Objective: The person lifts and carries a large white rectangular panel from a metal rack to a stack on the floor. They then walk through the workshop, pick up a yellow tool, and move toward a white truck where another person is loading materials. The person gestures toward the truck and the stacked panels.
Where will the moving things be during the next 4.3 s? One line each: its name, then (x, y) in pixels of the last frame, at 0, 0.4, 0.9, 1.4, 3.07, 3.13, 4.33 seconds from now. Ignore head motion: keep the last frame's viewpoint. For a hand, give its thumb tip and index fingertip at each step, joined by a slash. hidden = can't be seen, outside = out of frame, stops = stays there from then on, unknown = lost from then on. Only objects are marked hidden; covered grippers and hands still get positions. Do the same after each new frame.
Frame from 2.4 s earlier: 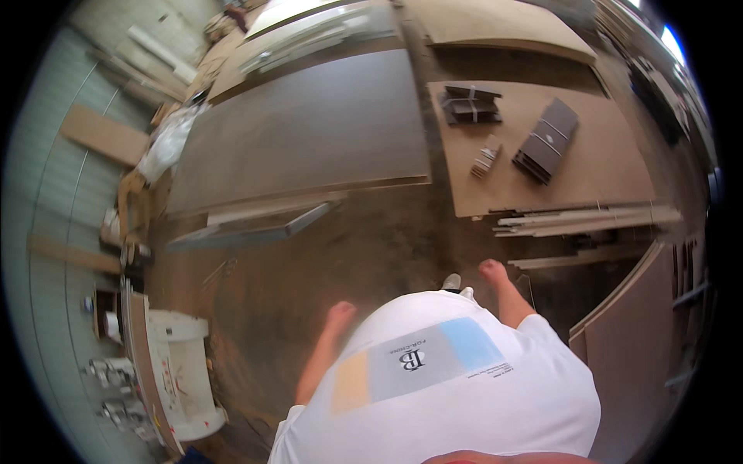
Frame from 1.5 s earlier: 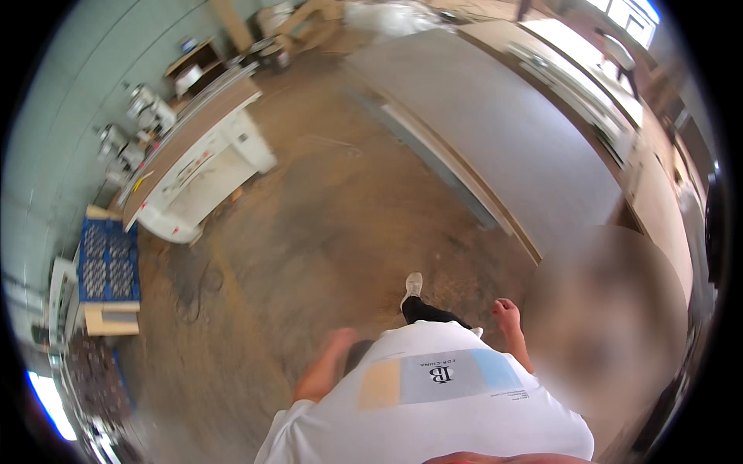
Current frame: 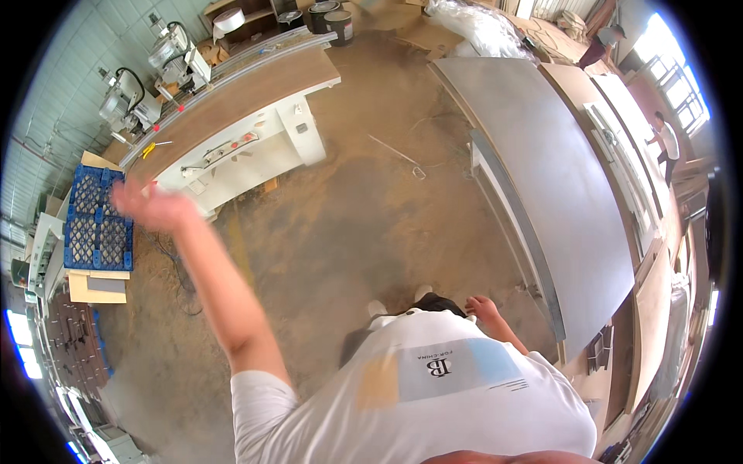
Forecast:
yellow air blow gun with hose: (150, 150) (150, 150) (150, 150) (150, 150) (135, 171) (134, 167) (479, 302)
left hand: (127, 185)/(119, 184) (431, 167)/(436, 141) (356, 117)/(361, 86) (291, 237)/(287, 239) (186, 220)/(180, 225) (174, 214)/(163, 218) (289, 270)/(292, 264)
right hand: (470, 297)/(466, 301) (455, 293)/(453, 295) (440, 208)/(440, 213) (395, 218)/(399, 219) (171, 149)/(177, 150) (175, 146)/(180, 148) (507, 307)/(492, 296)

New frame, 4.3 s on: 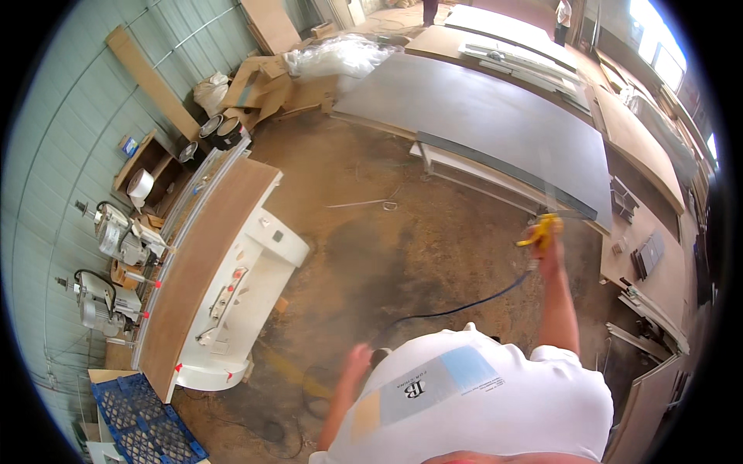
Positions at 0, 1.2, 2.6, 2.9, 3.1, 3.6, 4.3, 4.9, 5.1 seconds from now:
yellow air blow gun with hose: (542, 232) (556, 231) (224, 381) (182, 374) (175, 365) (159, 345) hidden hidden hidden
left hand: (370, 353)/(366, 348) (420, 383)/(418, 383) (257, 387)/(262, 388) (202, 372)/(202, 373) (197, 368)/(196, 369) (170, 328)/(172, 326) (313, 311)/(314, 311) (333, 289)/(332, 291) (354, 273)/(353, 275)
right hand: (553, 223)/(537, 227) (548, 221)/(543, 237) (307, 294)/(312, 297) (331, 275)/(334, 277) (345, 290)/(348, 287) (333, 316)/(342, 315) (370, 363)/(371, 368) (401, 379)/(400, 381) (423, 374)/(422, 376)

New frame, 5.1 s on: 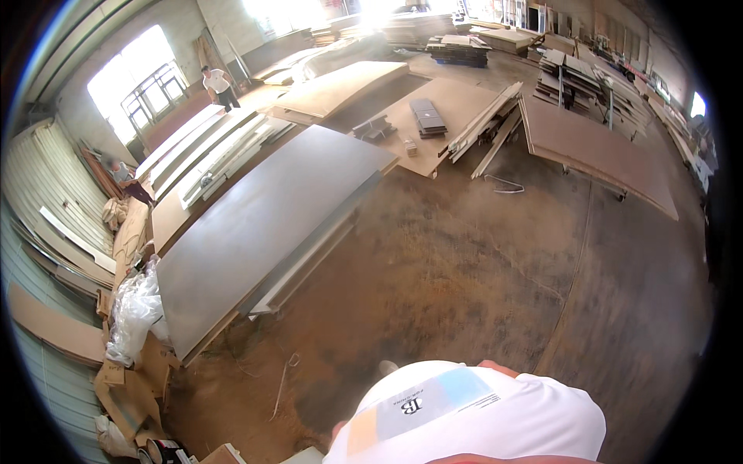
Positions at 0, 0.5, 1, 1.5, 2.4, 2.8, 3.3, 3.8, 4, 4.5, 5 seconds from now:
left hand: (352, 422)/(353, 424) (324, 334)/(328, 333) (312, 309)/(312, 309) (311, 277)/(311, 277) (252, 290)/(255, 303) (252, 297)/(254, 307) (252, 300)/(254, 308) stops
right hand: (469, 375)/(471, 375) (432, 309)/(437, 317) (397, 253)/(398, 258) (331, 197)/(333, 199) (337, 204)/(345, 206) stops

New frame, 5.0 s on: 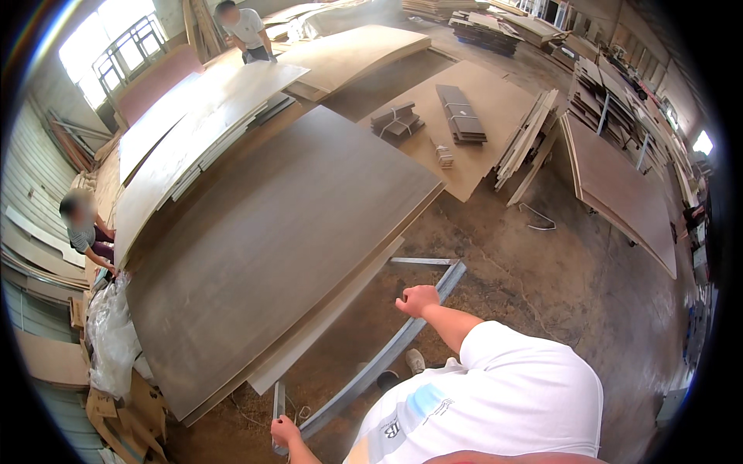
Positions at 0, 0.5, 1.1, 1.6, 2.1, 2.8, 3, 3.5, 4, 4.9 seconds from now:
right hand: (400, 301)/(410, 302) (399, 301)/(409, 303) (399, 301)/(410, 302) (398, 300)/(408, 301) (399, 302)/(409, 302) (400, 300)/(410, 301) (401, 300)/(411, 302) (402, 301)/(412, 303) (399, 300)/(408, 301) (400, 322)/(407, 317)

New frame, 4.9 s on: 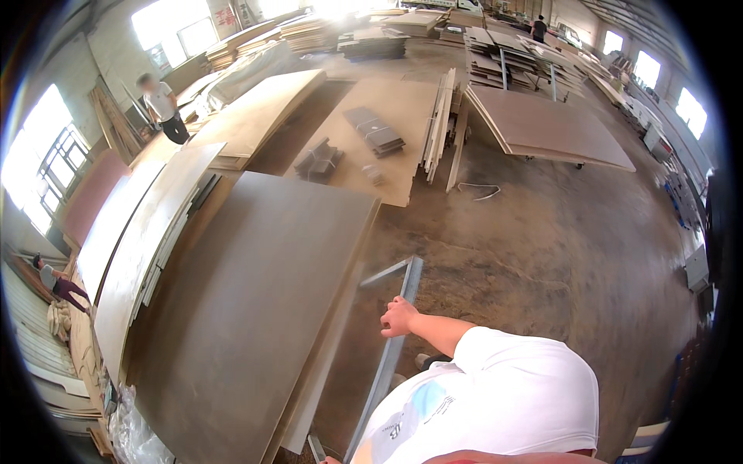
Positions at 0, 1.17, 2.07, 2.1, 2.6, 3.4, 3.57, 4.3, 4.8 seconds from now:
left hand: (328, 451)/(326, 457) (334, 446)/(333, 451) (338, 446)/(339, 451) (338, 446)/(339, 451) (347, 405)/(351, 405) (395, 358)/(384, 347) (418, 349)/(412, 340) (482, 317)/(477, 321) (565, 234)/(560, 237)
right hand: (386, 332)/(391, 325) (384, 333)/(388, 326) (383, 334)/(387, 327) (383, 334)/(387, 327) (439, 331)/(440, 333) (489, 363)/(485, 365) (502, 356)/(496, 360) (566, 355)/(563, 359) (612, 313)/(608, 315)

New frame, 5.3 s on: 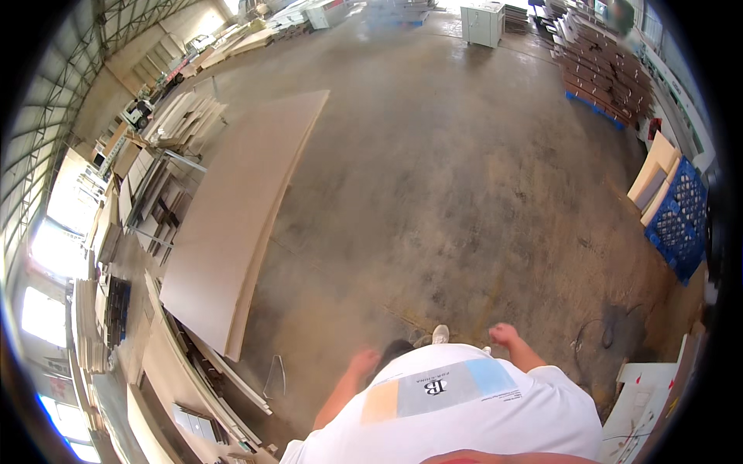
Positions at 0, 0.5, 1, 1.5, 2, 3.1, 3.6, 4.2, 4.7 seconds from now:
left hand: (376, 357)/(375, 356) (368, 308)/(368, 309) (367, 151)/(368, 153) (362, 151)/(364, 157) (336, 79)/(337, 83) (297, 66)/(299, 68) (287, 66)/(287, 69) (263, 72)/(263, 74) (243, 70)/(244, 71)
right hand: (490, 335)/(493, 336) (471, 239)/(472, 243) (460, 195)/(461, 198) (425, 85)/(427, 88) (399, 71)/(400, 74) (327, 44)/(328, 46) (315, 49)/(316, 49) (282, 47)/(283, 48) (266, 54)/(266, 56)

